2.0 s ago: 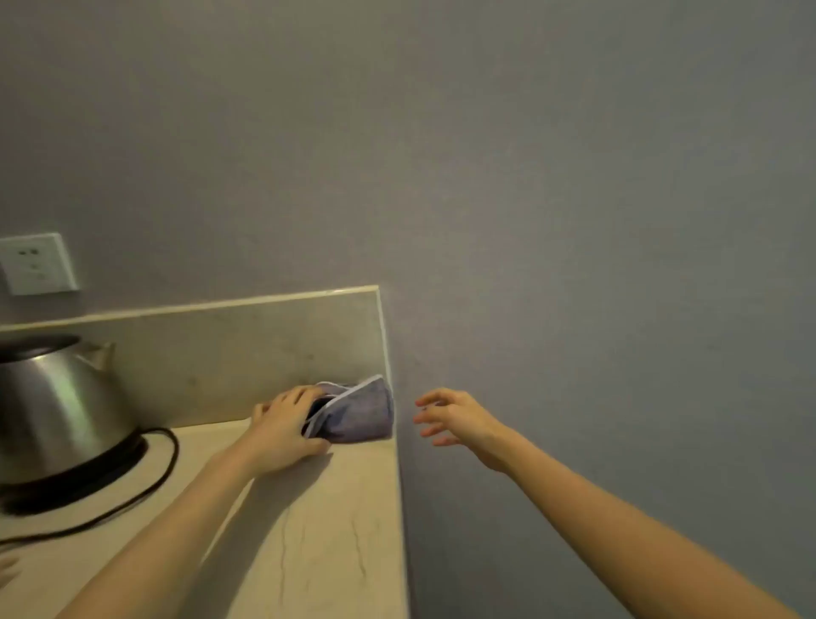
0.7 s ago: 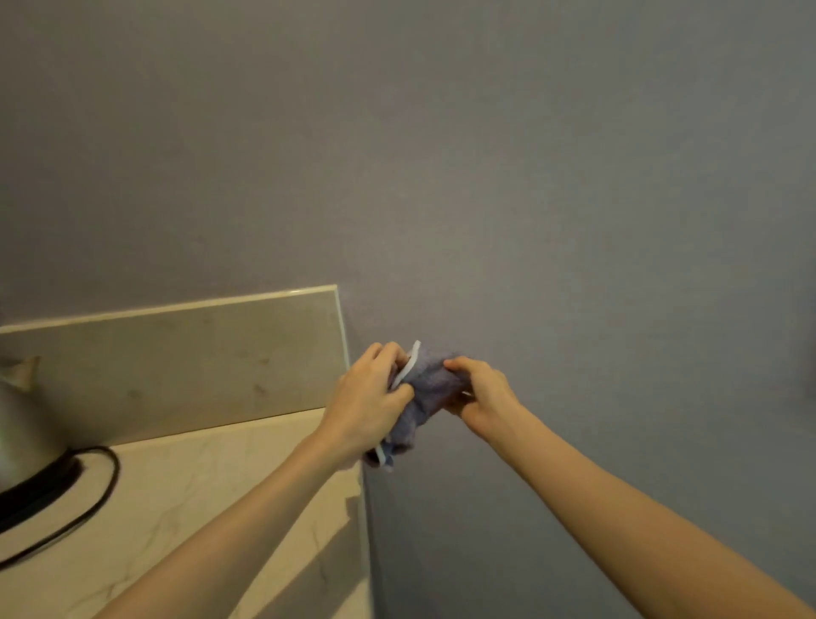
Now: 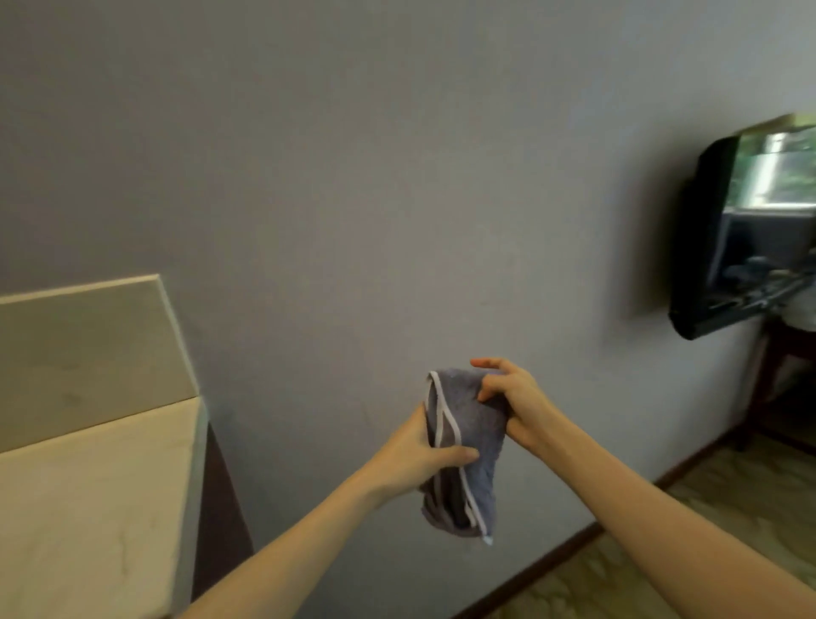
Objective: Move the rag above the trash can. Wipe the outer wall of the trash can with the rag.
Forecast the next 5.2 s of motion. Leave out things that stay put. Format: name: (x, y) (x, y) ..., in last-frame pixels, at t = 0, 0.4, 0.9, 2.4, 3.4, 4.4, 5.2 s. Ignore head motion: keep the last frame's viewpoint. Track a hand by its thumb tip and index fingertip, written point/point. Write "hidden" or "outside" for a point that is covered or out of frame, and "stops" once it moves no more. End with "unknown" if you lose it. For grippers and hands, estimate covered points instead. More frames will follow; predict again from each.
purple rag with white trim: (464, 449) (509, 461) (536, 522) outside outside outside outside
left hand: (477, 457)/(462, 404) (507, 447)/(494, 408) (508, 477)/(511, 479) outside outside outside outside
right hand: (477, 399)/(468, 369) (516, 405)/(520, 393) (539, 512)/(524, 483) outside outside outside outside

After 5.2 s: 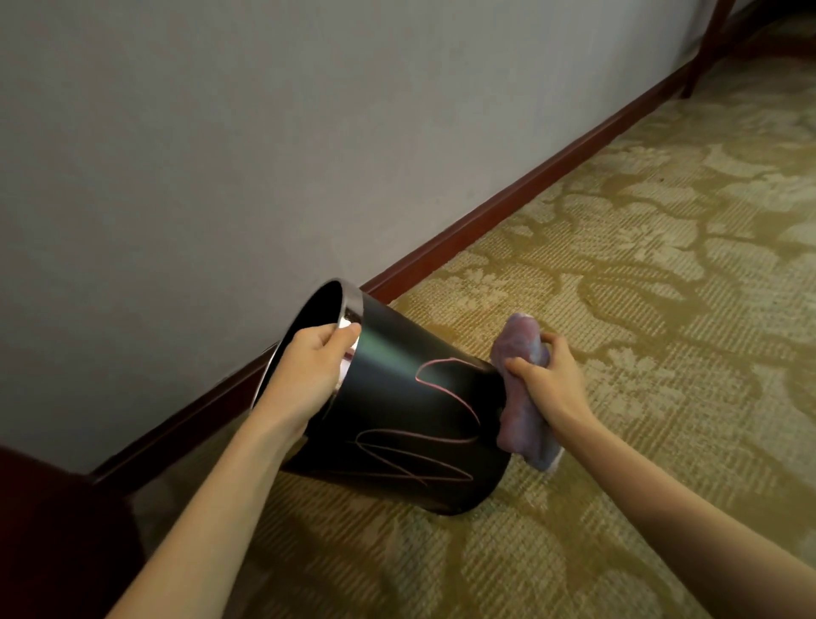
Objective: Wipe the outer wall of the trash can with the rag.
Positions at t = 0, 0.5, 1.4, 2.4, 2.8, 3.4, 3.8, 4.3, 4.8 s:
purple rag with white trim: (522, 393) (474, 376) (459, 386) (430, 391) (449, 381) (432, 387) (414, 381) (421, 368) (394, 374)
black trash can with silver rim: (389, 403) (387, 400) (366, 403) (371, 393) (379, 401) (388, 399) (380, 398) (377, 398) (372, 401)
left hand: (354, 321)/(377, 344) (345, 317)/(349, 364) (316, 330)/(335, 352) (330, 316)/(332, 349) (343, 335)/(371, 351) (343, 316)/(365, 348) (343, 313)/(350, 352) (344, 319)/(344, 360) (338, 316)/(327, 370)
right hand: (506, 360)/(534, 335) (471, 325)/(455, 332) (440, 345)/(429, 335) (422, 363)/(418, 339) (418, 318)/(415, 319) (431, 325)/(424, 318) (401, 360)/(401, 328) (391, 299)/(390, 302) (389, 330)/(390, 308)

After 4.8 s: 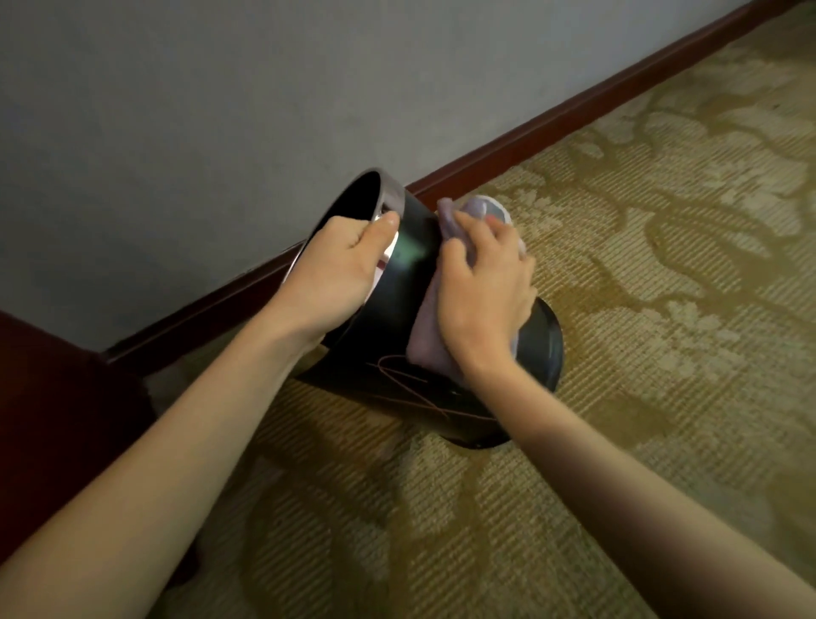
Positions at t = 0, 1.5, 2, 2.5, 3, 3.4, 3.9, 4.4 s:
purple rag with white trim: (449, 291) (415, 257) (438, 240) (403, 248) (408, 264) (458, 259) (457, 306) (502, 295)
left hand: (395, 207)/(374, 274) (390, 187)/(396, 249) (397, 196)/(405, 258) (352, 179)/(345, 229) (340, 194)/(319, 239) (365, 202)/(371, 267) (348, 191)/(335, 236) (352, 215)/(367, 273)
right hand: (454, 235)/(454, 209) (414, 236)/(418, 196) (417, 164)/(403, 182) (391, 212)/(395, 182) (398, 210)/(399, 194) (444, 193)/(432, 211) (448, 310)/(453, 267) (490, 247)/(470, 239)

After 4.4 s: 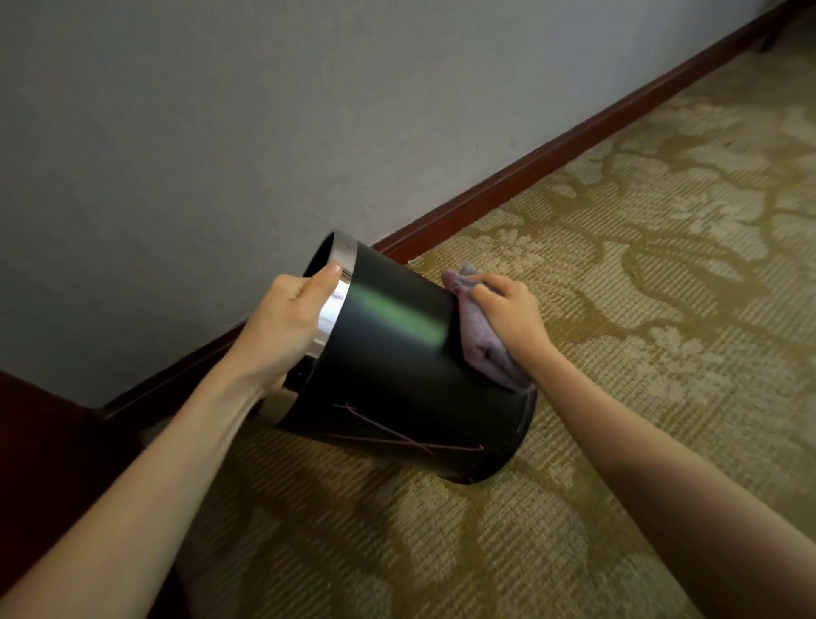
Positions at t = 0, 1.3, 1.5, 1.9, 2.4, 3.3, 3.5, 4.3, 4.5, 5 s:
purple rag with white trim: (483, 332) (535, 373) (584, 395) (656, 424) (635, 428) (553, 369) (528, 362) (453, 365) (444, 366) (429, 379)
black trash can with silver rim: (393, 362) (404, 356) (429, 354) (517, 368) (529, 375) (371, 386) (346, 385) (333, 372) (327, 369) (327, 358)
left hand: (337, 267)/(351, 320) (388, 242)/(407, 294) (467, 260)/(455, 307) (669, 381)/(606, 381) (510, 444)/(474, 423) (320, 293)/(282, 346) (322, 304)/(286, 348) (296, 304)/(258, 356) (286, 290)/(243, 337) (301, 276)/(266, 320)
right hand: (468, 288)/(450, 282) (546, 344)/(540, 321) (591, 362)/(584, 340) (660, 385)/(652, 366) (639, 383)/(639, 371) (561, 325)/(552, 312) (536, 319)/(525, 300) (441, 321)/(425, 309) (438, 323)/(420, 306) (435, 340)/(431, 318)

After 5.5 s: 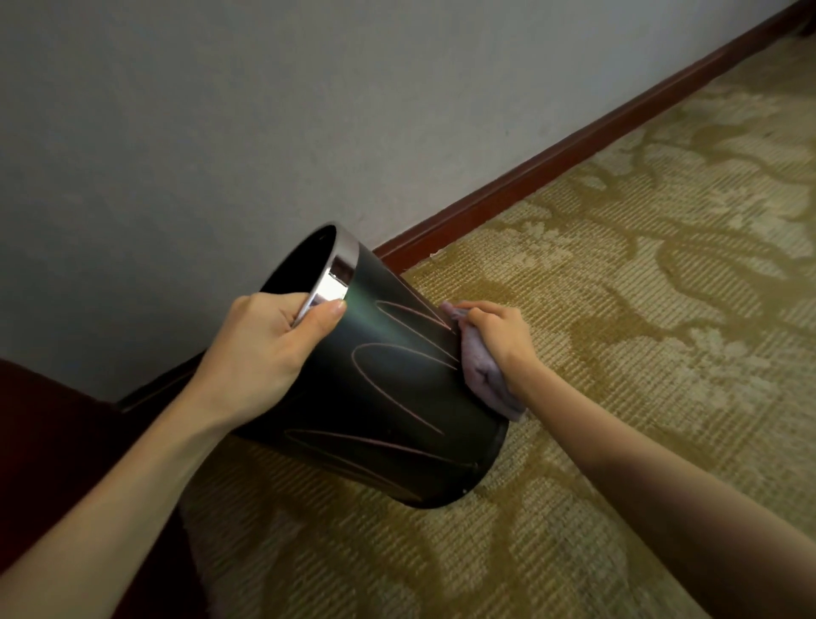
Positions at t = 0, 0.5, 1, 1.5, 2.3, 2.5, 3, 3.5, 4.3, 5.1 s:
purple rag with white trim: (482, 365) (442, 377) (434, 354) (443, 344) (414, 336) (415, 329) (384, 356) (377, 300) (392, 329) (458, 365)
black trash can with silver rim: (375, 370) (366, 362) (362, 364) (358, 365) (352, 376) (352, 372) (363, 367) (360, 372) (358, 365) (361, 362)
left hand: (339, 298)/(330, 357) (338, 267)/(291, 315) (324, 281)/(308, 338) (345, 278)/(347, 338) (318, 296)/(310, 362) (307, 284)/(316, 355) (333, 262)/(320, 333) (317, 278)/(297, 342) (307, 255)/(279, 322) (329, 239)/(287, 299)
right hand: (466, 313)/(447, 311) (451, 335)/(455, 306) (439, 302)/(420, 284) (453, 284)/(427, 278) (405, 264)/(389, 261) (417, 258)/(406, 251) (371, 328)/(388, 284) (365, 221)/(352, 220) (389, 300)/(390, 269) (467, 354)/(462, 323)

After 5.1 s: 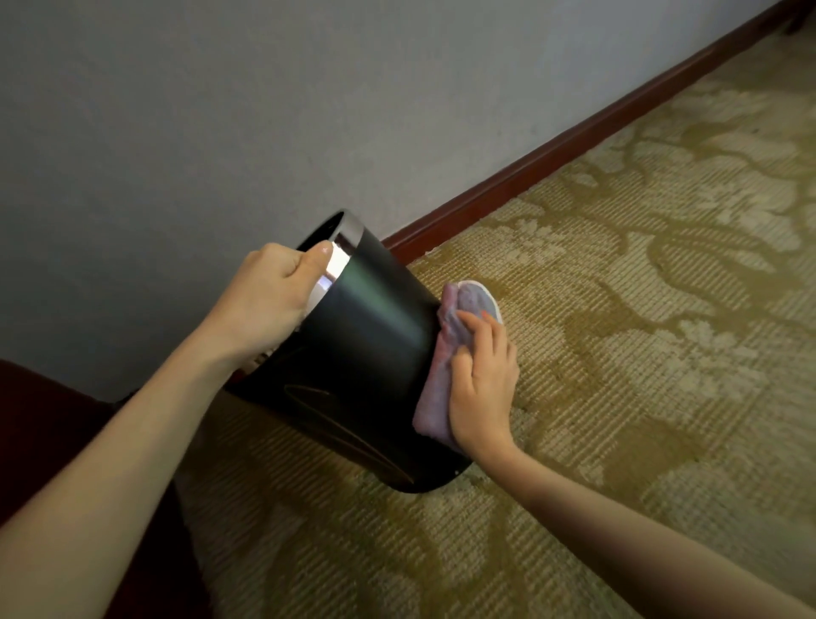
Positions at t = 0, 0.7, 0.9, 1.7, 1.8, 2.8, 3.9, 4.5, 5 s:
purple rag with white trim: (454, 360) (494, 375) (520, 387) (602, 418) (597, 417) (550, 365) (489, 343) (472, 352) (487, 350)
black trash can with silver rim: (360, 357) (373, 359) (381, 357) (455, 381) (454, 383) (408, 348) (396, 355) (383, 330) (401, 329)
left hand: (326, 237)/(286, 296) (340, 251)/(336, 318) (400, 253)/(371, 320) (541, 456)/(507, 436) (471, 477)/(439, 457) (378, 265)/(340, 332) (355, 268)/(382, 320) (342, 223)/(320, 274) (374, 222)/(342, 259)
right hand: (462, 349)/(457, 319) (493, 342)/(486, 328) (529, 349)/(516, 339) (614, 374)/(604, 371) (608, 371)/(598, 370) (576, 322)/(554, 311) (486, 290)/(480, 275) (443, 364)/(465, 323) (461, 344)/(479, 305)

